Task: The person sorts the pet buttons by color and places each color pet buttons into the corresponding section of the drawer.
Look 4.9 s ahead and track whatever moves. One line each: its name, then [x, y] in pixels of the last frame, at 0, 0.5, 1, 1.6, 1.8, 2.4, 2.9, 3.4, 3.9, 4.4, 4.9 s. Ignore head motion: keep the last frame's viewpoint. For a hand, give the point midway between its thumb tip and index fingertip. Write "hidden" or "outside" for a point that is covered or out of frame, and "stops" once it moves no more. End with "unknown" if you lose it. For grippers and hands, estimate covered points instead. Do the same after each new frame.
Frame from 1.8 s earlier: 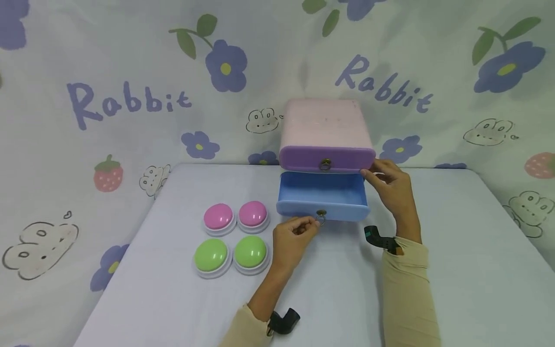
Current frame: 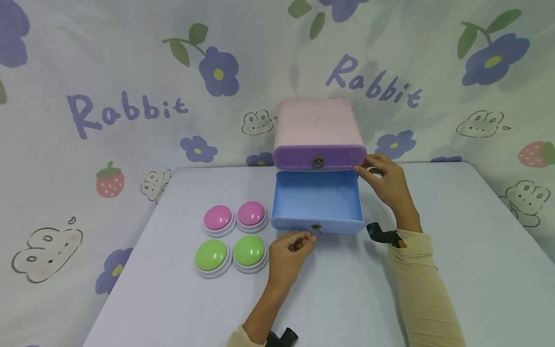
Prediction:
green pet button: [250, 253] [250, 253] [250, 253] [250, 253] [250, 253] [250, 253] [248, 250] [249, 250] [250, 246] [248, 229] [252, 208]
left hand: [306, 241] [307, 248] [310, 248] [312, 242] [310, 239] [243, 251] [237, 252] [237, 253] [240, 253] [237, 235] [242, 213]

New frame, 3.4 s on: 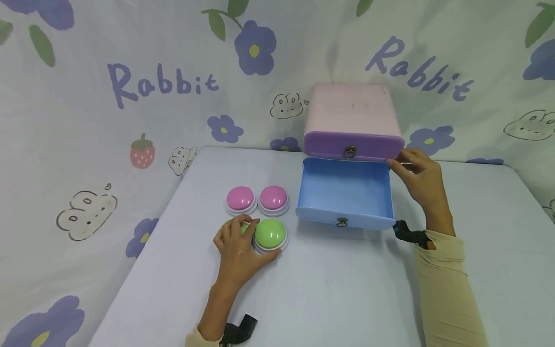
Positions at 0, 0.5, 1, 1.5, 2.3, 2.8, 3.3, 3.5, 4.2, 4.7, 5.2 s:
green pet button: [271, 235] [272, 231] [272, 214] [279, 194] [315, 186] [330, 199] stops
left hand: [260, 237] [263, 237] [262, 219] [270, 198] [305, 186] [303, 186] [269, 204] [250, 214] [225, 232] [222, 237] [223, 231]

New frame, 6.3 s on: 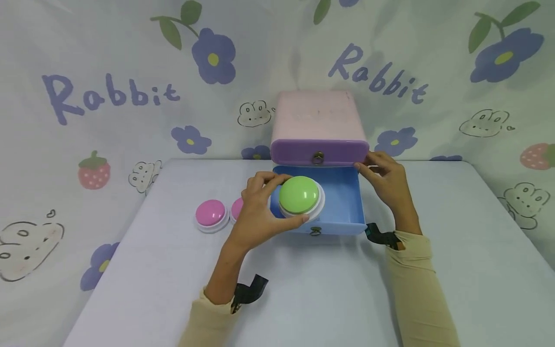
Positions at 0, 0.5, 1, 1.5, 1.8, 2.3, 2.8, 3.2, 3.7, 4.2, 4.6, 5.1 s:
blue drawer: [323, 201] [323, 201] [323, 201] [323, 201] [323, 201] [323, 201] [323, 201] [323, 201] [318, 201] [315, 197] [316, 193] [316, 190]
green pet button: [301, 198] [326, 197] [343, 196] [341, 203] stops
left hand: [290, 200] [316, 199] [334, 200] [329, 199] [320, 204] [305, 218] [306, 241] [305, 241] [306, 235] [305, 227] [306, 217] [305, 210]

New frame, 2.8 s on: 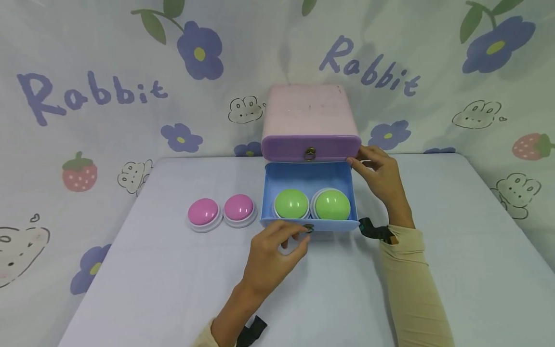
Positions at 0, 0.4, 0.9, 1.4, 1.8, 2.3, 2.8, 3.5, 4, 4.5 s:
blue drawer: [309, 198] [309, 198] [310, 198] [307, 194] [307, 189] [307, 187] [307, 184] [308, 178] [307, 175] [307, 172]
left hand: [298, 239] [298, 239] [299, 233] [297, 224] [298, 215] [298, 208] [298, 200] [297, 191] [296, 185] [296, 179]

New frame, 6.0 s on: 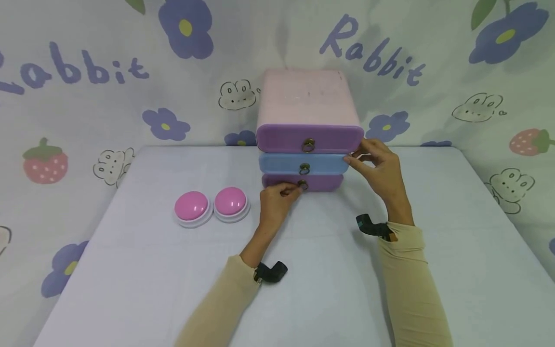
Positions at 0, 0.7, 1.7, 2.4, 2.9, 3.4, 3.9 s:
purple drawer: [303, 182] [302, 183] [303, 188] [305, 193] [306, 198] [307, 202] [308, 205]
left hand: [291, 189] [289, 190] [290, 199] [291, 209] [292, 220] [292, 231] [292, 237]

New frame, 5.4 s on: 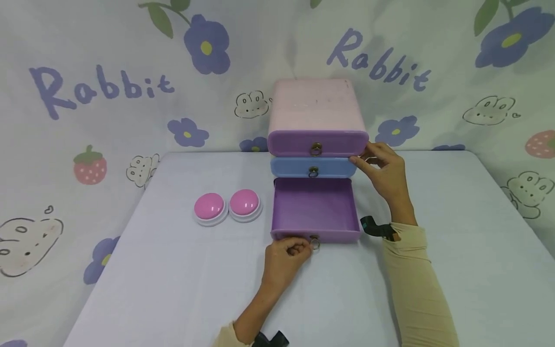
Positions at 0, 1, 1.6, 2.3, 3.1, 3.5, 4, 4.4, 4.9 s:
pink pet button: [210, 208] [210, 208] [209, 208] [209, 210] [208, 210] [208, 211] [204, 209] [224, 205] [268, 198]
left hand: [302, 250] [186, 210] [193, 213] [193, 214] [194, 214] [194, 215] [192, 212] [212, 208] [256, 202]

